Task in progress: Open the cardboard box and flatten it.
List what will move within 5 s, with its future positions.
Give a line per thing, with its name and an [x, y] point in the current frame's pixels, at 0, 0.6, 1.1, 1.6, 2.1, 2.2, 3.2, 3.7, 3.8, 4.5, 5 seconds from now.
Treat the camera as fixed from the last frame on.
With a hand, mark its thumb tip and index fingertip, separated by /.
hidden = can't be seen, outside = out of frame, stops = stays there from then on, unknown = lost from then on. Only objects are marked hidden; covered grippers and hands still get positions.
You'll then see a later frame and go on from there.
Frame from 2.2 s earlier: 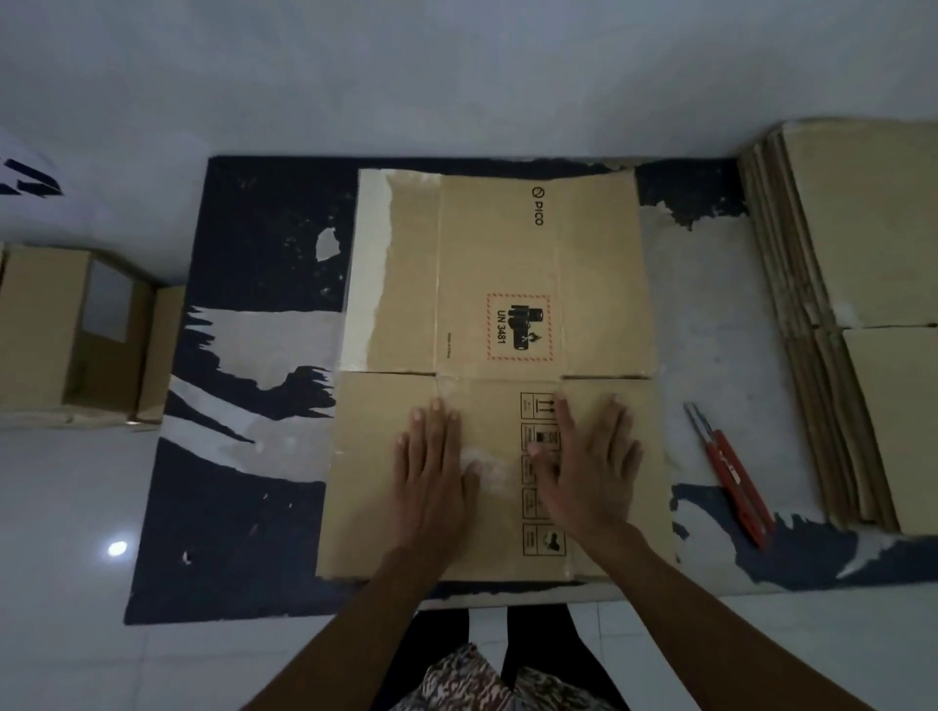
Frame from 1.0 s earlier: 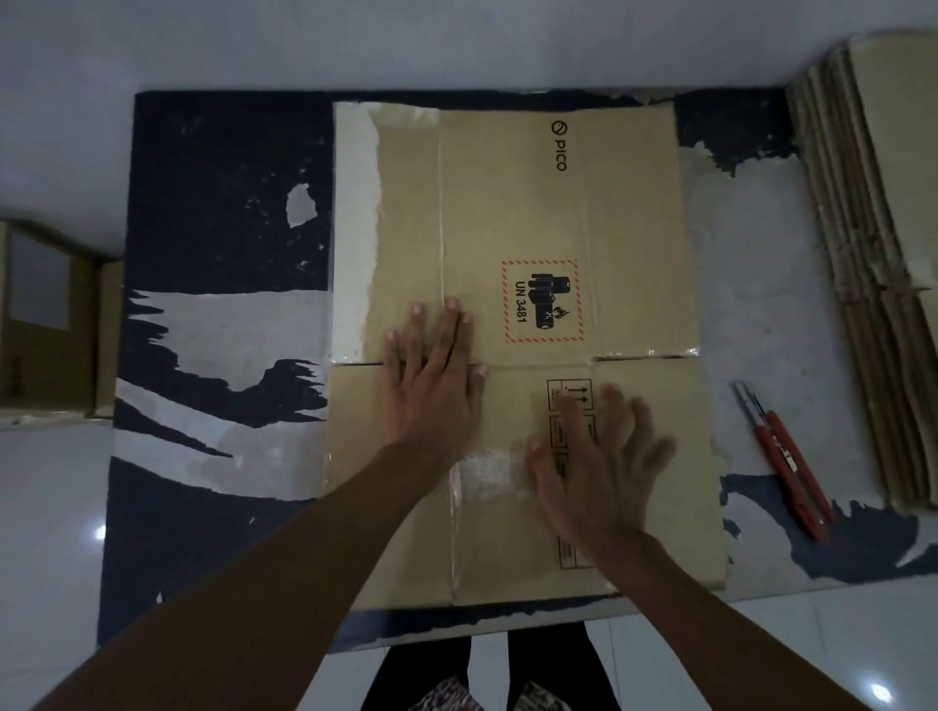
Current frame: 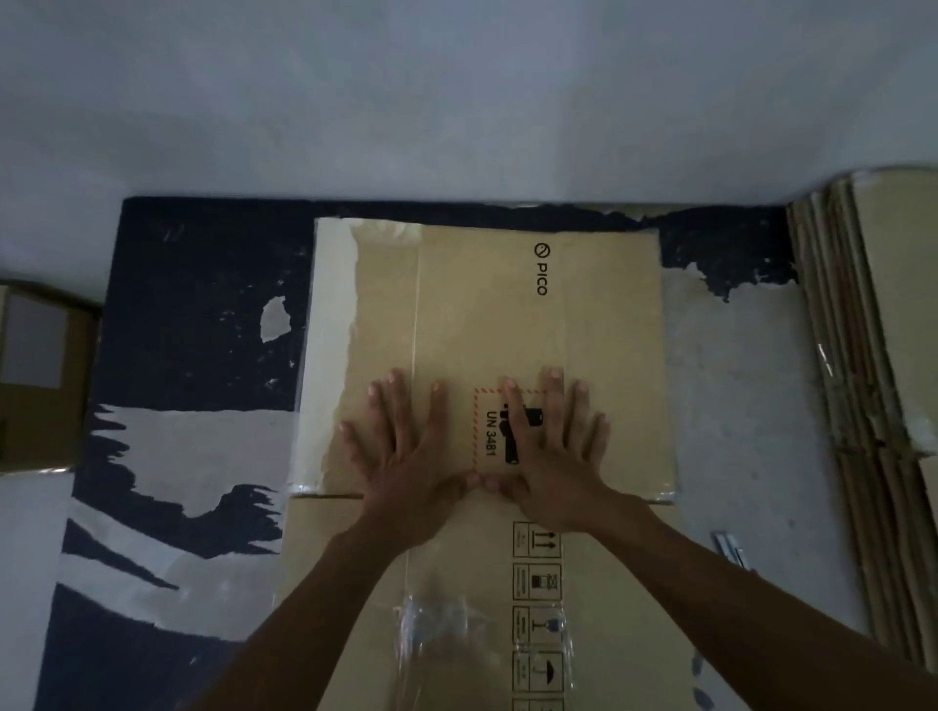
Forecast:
flattened PICO cardboard box: [484, 495] [490, 481] [493, 477] [492, 464] [492, 472] [492, 471] [490, 507] [478, 630] [486, 673] outside outside
left hand: [490, 470]/[430, 376] [471, 404]/[433, 325] [490, 335]/[444, 218] [469, 281]/[424, 224] [469, 279]/[389, 220] [452, 276]/[387, 222] [374, 407]/[303, 415] [291, 499]/[286, 502] [278, 510]/[273, 512] outside/[839, 662] outside
right hand: [478, 476]/[512, 379] [486, 373]/[529, 237] [498, 292]/[530, 236] [497, 286]/[535, 230] [520, 311]/[564, 251] [520, 311]/[564, 250] [586, 438]/[672, 412] [651, 508]/[659, 485] [686, 534]/[696, 504] outside outside

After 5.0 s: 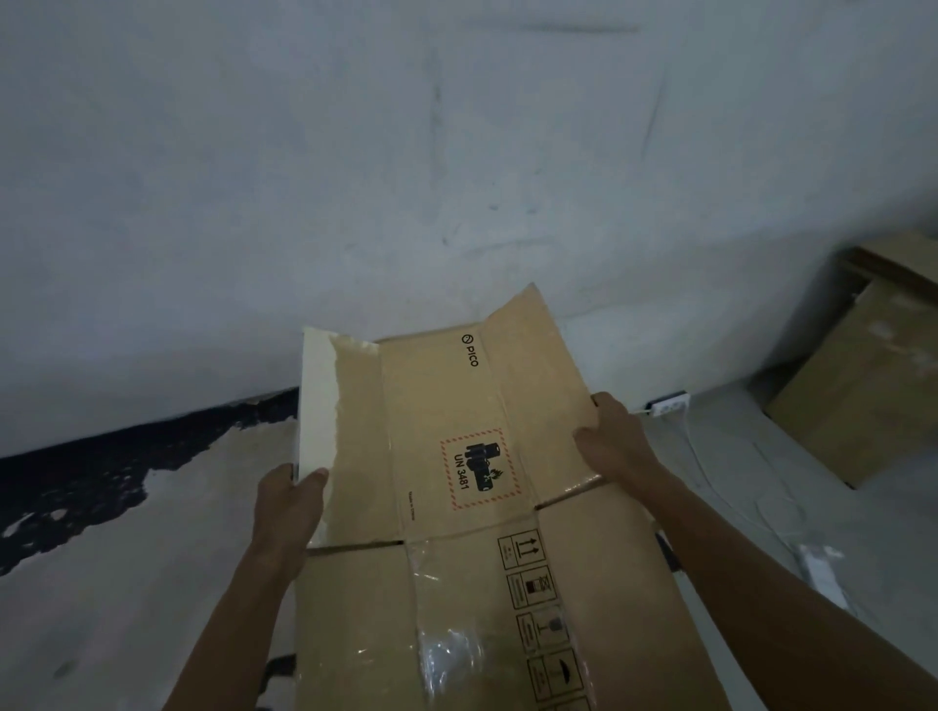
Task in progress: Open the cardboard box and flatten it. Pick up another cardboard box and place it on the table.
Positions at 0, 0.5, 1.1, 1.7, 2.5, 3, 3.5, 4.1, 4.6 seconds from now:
flattened PICO cardboard box: [469, 525] [513, 436] [513, 433] [499, 420] [504, 406] [362, 463] stops
left hand: [320, 469]/[326, 470] [387, 408]/[389, 414] [398, 430]/[379, 443] [396, 427]/[375, 439] [394, 423]/[380, 418] [239, 668]/[238, 651] outside outside outside
right hand: [581, 429]/[585, 408] [583, 368]/[586, 358] [569, 388]/[572, 381] [555, 385]/[558, 374] [518, 385]/[509, 363] [373, 514]/[352, 505] outside outside outside

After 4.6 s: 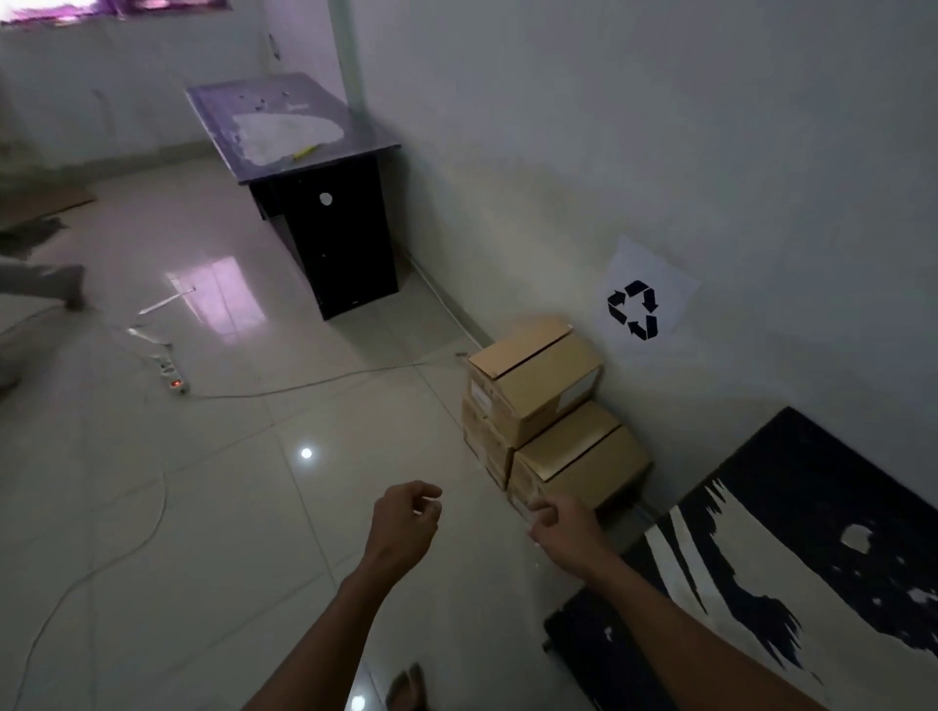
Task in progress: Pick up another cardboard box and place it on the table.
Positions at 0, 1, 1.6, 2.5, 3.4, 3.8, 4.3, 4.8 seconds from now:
taped cardboard box with white label: [533, 378] [533, 378] [534, 376] [568, 338] [851, 589] outside outside outside
left hand: [430, 506]/[438, 496] [477, 338]/[474, 335] [500, 366]/[494, 356] [514, 294]/[512, 300] [756, 458]/[746, 502] outside/[929, 600] outside outside
right hand: [538, 529]/[531, 508] [528, 372]/[530, 372] [524, 386]/[543, 406] [557, 353]/[576, 373] outside outside outside outside

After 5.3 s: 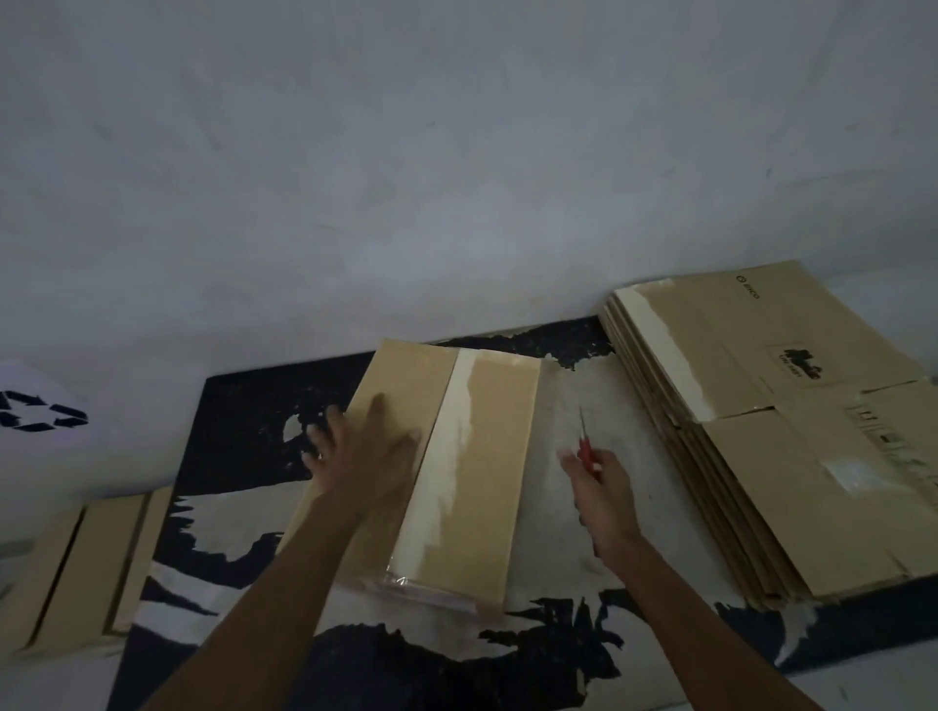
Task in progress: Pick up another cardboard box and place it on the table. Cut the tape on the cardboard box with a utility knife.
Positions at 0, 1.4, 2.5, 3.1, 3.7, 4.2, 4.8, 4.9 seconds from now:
taped cardboard box with white label: [428, 469] [420, 495] [415, 496] [399, 501] [390, 460] [396, 463] [394, 467] [384, 475]
red utility knife: [588, 454] [337, 418] [382, 475] [469, 549] [440, 499] [493, 541] [505, 543] [498, 555]
left hand: [413, 432]/[377, 401] [304, 432]/[298, 429] [304, 433]/[291, 427] [457, 558]/[386, 487] [435, 579]/[377, 455] [442, 581]/[382, 456] [426, 582]/[386, 491] [397, 593]/[372, 488]
right hand: [562, 449]/[571, 453] [351, 423]/[352, 407] [402, 483]/[398, 475] [498, 582]/[483, 543] [465, 509]/[455, 496] [549, 642]/[533, 585] [508, 553]/[500, 547] [491, 560]/[484, 545]

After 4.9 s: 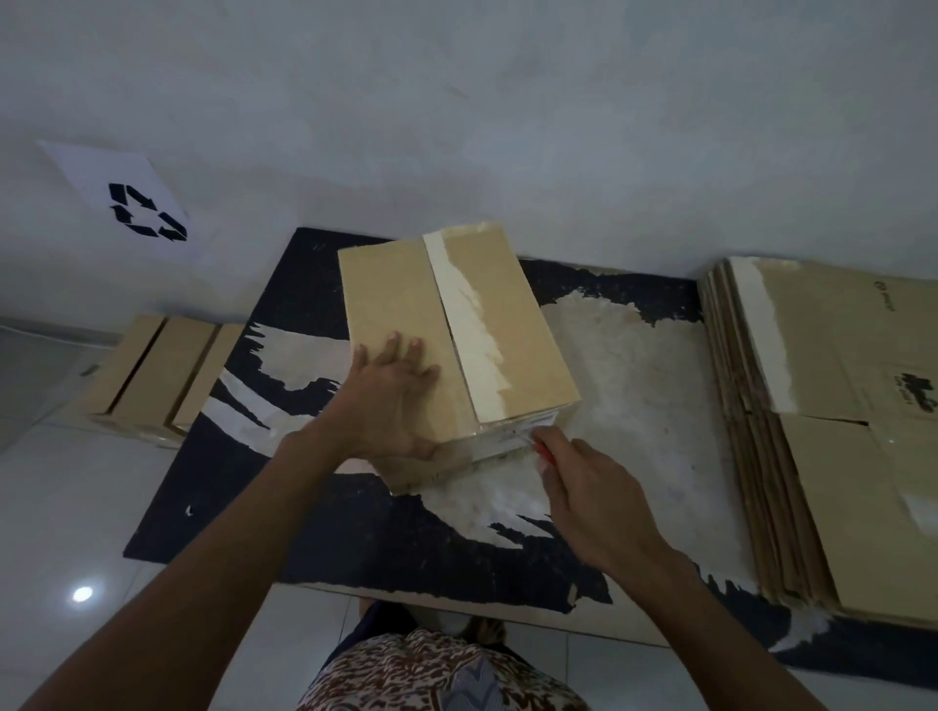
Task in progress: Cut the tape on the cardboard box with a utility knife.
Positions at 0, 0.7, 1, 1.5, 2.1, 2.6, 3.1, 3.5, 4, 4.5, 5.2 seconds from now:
red utility knife: [544, 453] [536, 466] [534, 465] [587, 459] [564, 425] [563, 423] [569, 398] [521, 382] [523, 409] [561, 399] [554, 411]
left hand: [443, 450]/[434, 362] [432, 449]/[426, 363] [425, 446]/[425, 365] [422, 447]/[424, 363] [427, 444]/[426, 361] [425, 441]/[422, 361] [427, 438]/[424, 364] [429, 435]/[435, 404] [425, 439]/[433, 408] [460, 429]/[433, 372] [464, 449]/[464, 360]
right hand: [536, 455]/[531, 442] [475, 456]/[491, 454] [472, 465]/[491, 458] [526, 447]/[534, 441] [493, 416]/[525, 435] [489, 417]/[514, 427] [521, 400]/[553, 405] [473, 430]/[505, 373] [492, 400]/[513, 376] [511, 413]/[539, 374] [515, 412]/[542, 377]

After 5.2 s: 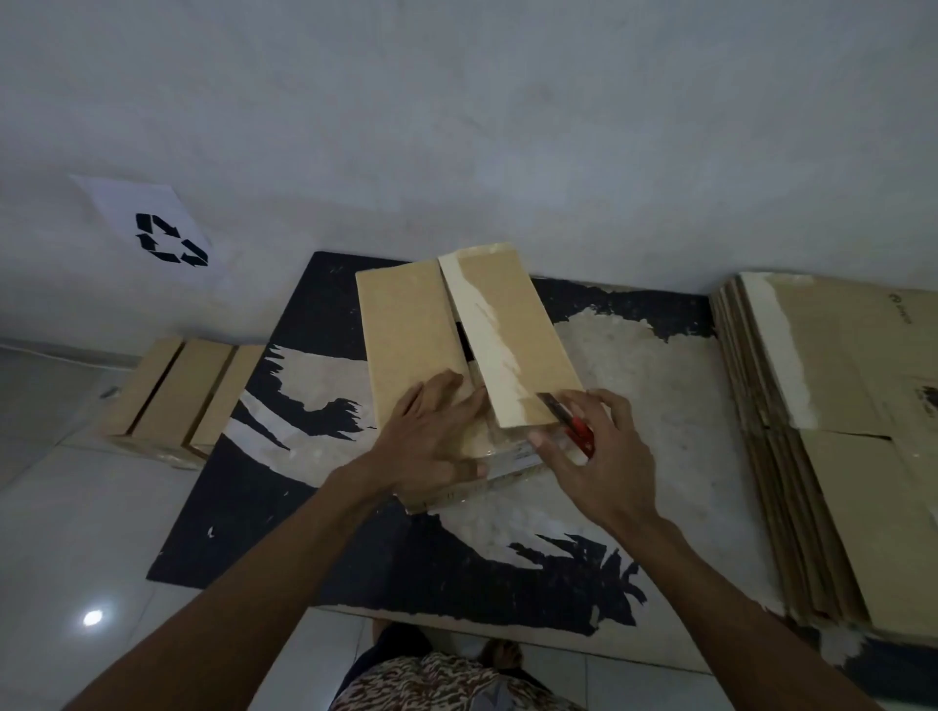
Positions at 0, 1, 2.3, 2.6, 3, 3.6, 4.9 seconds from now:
taped cardboard box with white label: [469, 367] [474, 376] [503, 388] stops
red utility knife: [576, 430] [587, 450] [563, 498] [594, 529] [583, 524] [582, 520] [618, 489]
left hand: [488, 468]/[485, 380] [440, 412]/[389, 351] [471, 360]/[449, 365] [494, 507]/[478, 413] [487, 496]/[476, 424] [474, 497]/[470, 424] [479, 493]/[477, 424]
right hand: [537, 431]/[563, 396] [552, 451]/[578, 480] [533, 493]/[548, 527] [555, 514]/[578, 538] [517, 511]/[544, 515] [513, 512]/[546, 516] [543, 472]/[581, 486]

